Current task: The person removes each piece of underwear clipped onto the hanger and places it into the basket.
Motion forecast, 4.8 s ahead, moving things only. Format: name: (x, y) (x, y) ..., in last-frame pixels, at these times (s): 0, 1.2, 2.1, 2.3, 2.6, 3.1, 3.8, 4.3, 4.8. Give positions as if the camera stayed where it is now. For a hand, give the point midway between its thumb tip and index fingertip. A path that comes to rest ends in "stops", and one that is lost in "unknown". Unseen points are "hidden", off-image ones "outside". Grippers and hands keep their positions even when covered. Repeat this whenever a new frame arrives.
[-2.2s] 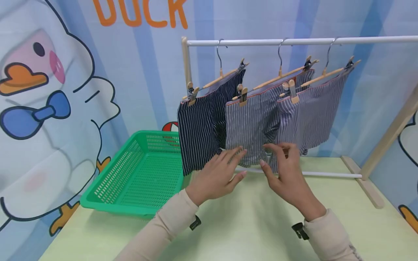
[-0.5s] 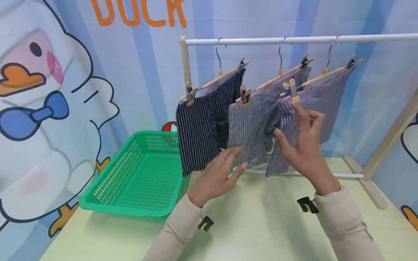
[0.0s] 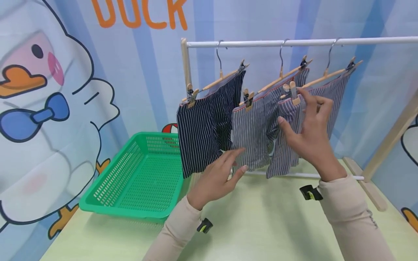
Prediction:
purple-gray striped boxer shorts: (294, 132) (300, 138) (295, 132) (293, 132) (293, 134) (292, 132) (293, 132) (293, 133) (291, 136)
right hand: (283, 106) (280, 95) (289, 97) (287, 97) (286, 97) (289, 95) (288, 96) (287, 97) (285, 102)

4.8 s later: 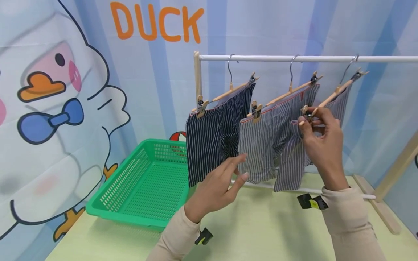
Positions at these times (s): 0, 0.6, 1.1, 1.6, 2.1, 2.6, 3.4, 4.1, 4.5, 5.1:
wooden clip hanger: (337, 93) (333, 105) (323, 117) (314, 123) (304, 134) (303, 134) (291, 142) (282, 148) (279, 149) (275, 151)
purple-gray striped boxer shorts: (300, 149) (293, 162) (283, 173) (313, 153) (301, 158) (301, 159) (291, 167) (284, 170) (283, 171) (256, 198)
left hand: (244, 163) (243, 163) (242, 162) (242, 161) (244, 161) (246, 159) (248, 160) (242, 162) (240, 162) (234, 160)
right hand: (294, 115) (286, 126) (279, 135) (270, 142) (262, 150) (260, 151) (247, 159) (238, 164) (237, 165) (240, 163)

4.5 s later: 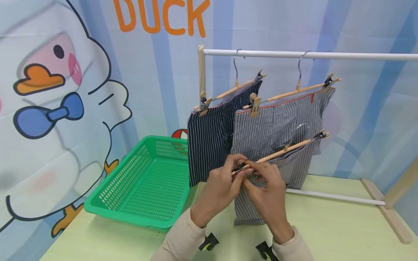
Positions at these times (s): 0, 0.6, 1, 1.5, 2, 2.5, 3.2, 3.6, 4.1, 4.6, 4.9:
wooden clip hanger: (285, 151) (282, 153) (280, 155) (279, 156) (276, 156) (275, 156) (274, 157) (273, 157) (269, 157) stops
purple-gray striped boxer shorts: (289, 174) (260, 202) (256, 194) (260, 186) (263, 182) (263, 184) (263, 185) (263, 186) (262, 189) stops
left hand: (244, 163) (238, 161) (234, 160) (232, 159) (228, 157) (227, 156) (224, 155) (224, 155) (226, 155) (226, 159) (225, 159)
right hand: (240, 166) (244, 164) (249, 160) (262, 157) (284, 150) (297, 148) (319, 144) (315, 147) (311, 149) stops

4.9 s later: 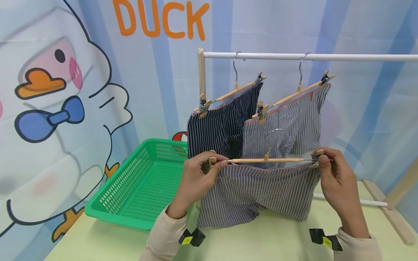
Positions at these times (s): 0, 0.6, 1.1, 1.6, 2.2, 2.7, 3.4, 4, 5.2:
wooden clip hanger: (266, 159) (267, 161) (269, 162) (271, 161) (273, 162) (272, 163) (275, 163) stops
purple-gray striped boxer shorts: (261, 191) (261, 193) (263, 194) (264, 196) (267, 197) (268, 198) (270, 200) stops
left hand: (225, 161) (225, 160) (223, 159) (217, 149) (218, 152) (218, 152) (219, 153) stops
right hand: (309, 152) (308, 153) (310, 153) (315, 155) (321, 154) (322, 155) (325, 154) stops

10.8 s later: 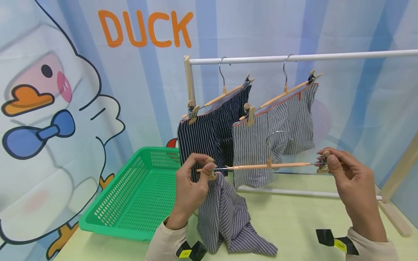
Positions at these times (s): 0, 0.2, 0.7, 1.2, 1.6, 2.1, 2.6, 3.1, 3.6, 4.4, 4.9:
purple-gray striped boxer shorts: (227, 219) (227, 219) (228, 219) (227, 219) (228, 220) (228, 220) (228, 220) (229, 229) stops

